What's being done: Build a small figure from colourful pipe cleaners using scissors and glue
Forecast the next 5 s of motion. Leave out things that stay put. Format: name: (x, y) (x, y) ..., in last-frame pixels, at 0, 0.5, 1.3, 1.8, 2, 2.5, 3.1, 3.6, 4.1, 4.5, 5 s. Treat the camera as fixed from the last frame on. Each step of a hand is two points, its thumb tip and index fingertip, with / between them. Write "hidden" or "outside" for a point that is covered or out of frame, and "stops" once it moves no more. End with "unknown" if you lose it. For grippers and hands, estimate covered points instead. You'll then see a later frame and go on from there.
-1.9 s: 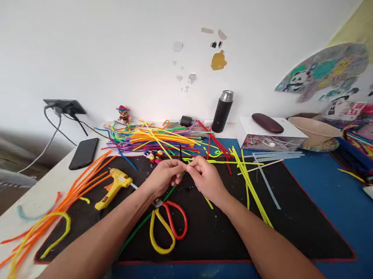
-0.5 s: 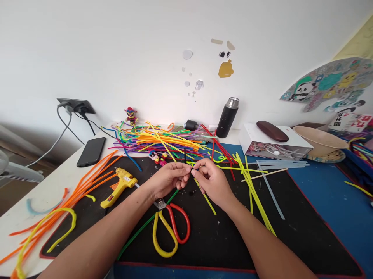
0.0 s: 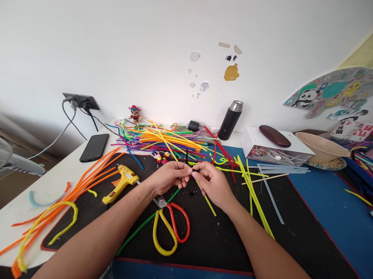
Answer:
left hand: (196, 170)/(190, 177) (195, 171)/(190, 176) (193, 175)/(187, 178) (192, 177)/(188, 179) (193, 176)/(188, 179) (192, 177)/(188, 179) (194, 173)/(188, 177) (195, 169)/(188, 173) (196, 171)/(190, 174) (196, 169)/(190, 174) (196, 175)/(193, 173)
right hand: (193, 172)/(193, 171) (193, 172)/(194, 173) (191, 173)/(193, 178) (191, 175)/(193, 180) (191, 175)/(193, 180) (192, 176)/(194, 181) (192, 173)/(194, 176) (196, 167)/(196, 171) (194, 170)/(196, 176) stops

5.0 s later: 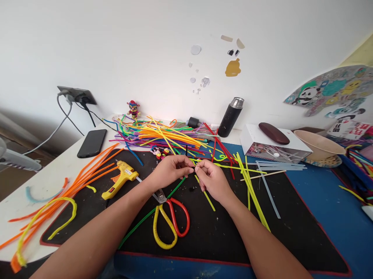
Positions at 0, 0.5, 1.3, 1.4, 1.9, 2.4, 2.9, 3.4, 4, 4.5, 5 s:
left hand: (196, 171)/(193, 170) (193, 171)/(192, 174) (193, 171)/(193, 173) (192, 165)/(193, 163) (161, 130)/(163, 136) (190, 166)/(191, 164) (192, 170)/(191, 173) (191, 169)/(190, 171) (157, 129)/(159, 128) (128, 181)/(119, 171) (122, 179)/(118, 176)

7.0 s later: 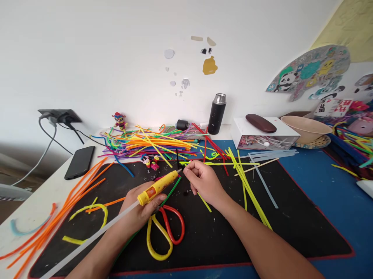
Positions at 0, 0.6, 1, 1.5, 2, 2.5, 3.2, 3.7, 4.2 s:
yellow hot glue gun: (156, 188) (156, 187) (156, 189) (157, 189) (158, 190) (159, 189) (113, 184) (119, 191) (119, 191)
left hand: (165, 193)/(161, 199) (165, 192)/(162, 196) (165, 192)/(159, 200) (163, 194)/(160, 200) (163, 194)/(160, 197) (165, 193)/(156, 201) (115, 190)/(113, 186) (118, 180)/(117, 172) (148, 166)/(150, 160)

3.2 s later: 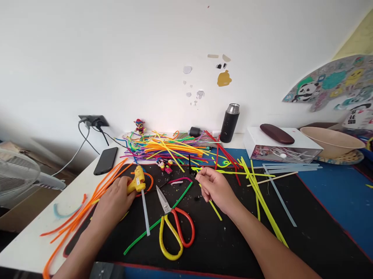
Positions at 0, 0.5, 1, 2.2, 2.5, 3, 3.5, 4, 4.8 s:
multicoloured pipe cleaner figure: (165, 166) (165, 166) (165, 166) (163, 166) (165, 166) (164, 165) (175, 162) (181, 170) (183, 173)
left hand: (134, 188)/(132, 184) (137, 178)/(136, 172) (162, 168)/(165, 163) (154, 164)/(161, 159) (157, 168)/(169, 165) (156, 167)/(165, 163) (168, 165)/(173, 158) (173, 169)/(178, 164) (175, 173)/(182, 169)

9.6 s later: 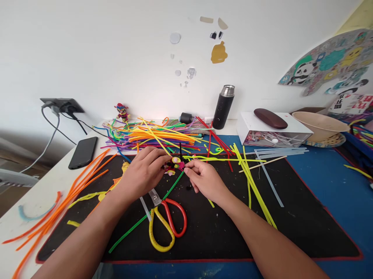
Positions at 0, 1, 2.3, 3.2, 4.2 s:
left hand: (162, 164)/(172, 160) (162, 164)/(172, 158) (165, 168)/(172, 145) (170, 167)/(173, 155) (168, 163)/(168, 151)

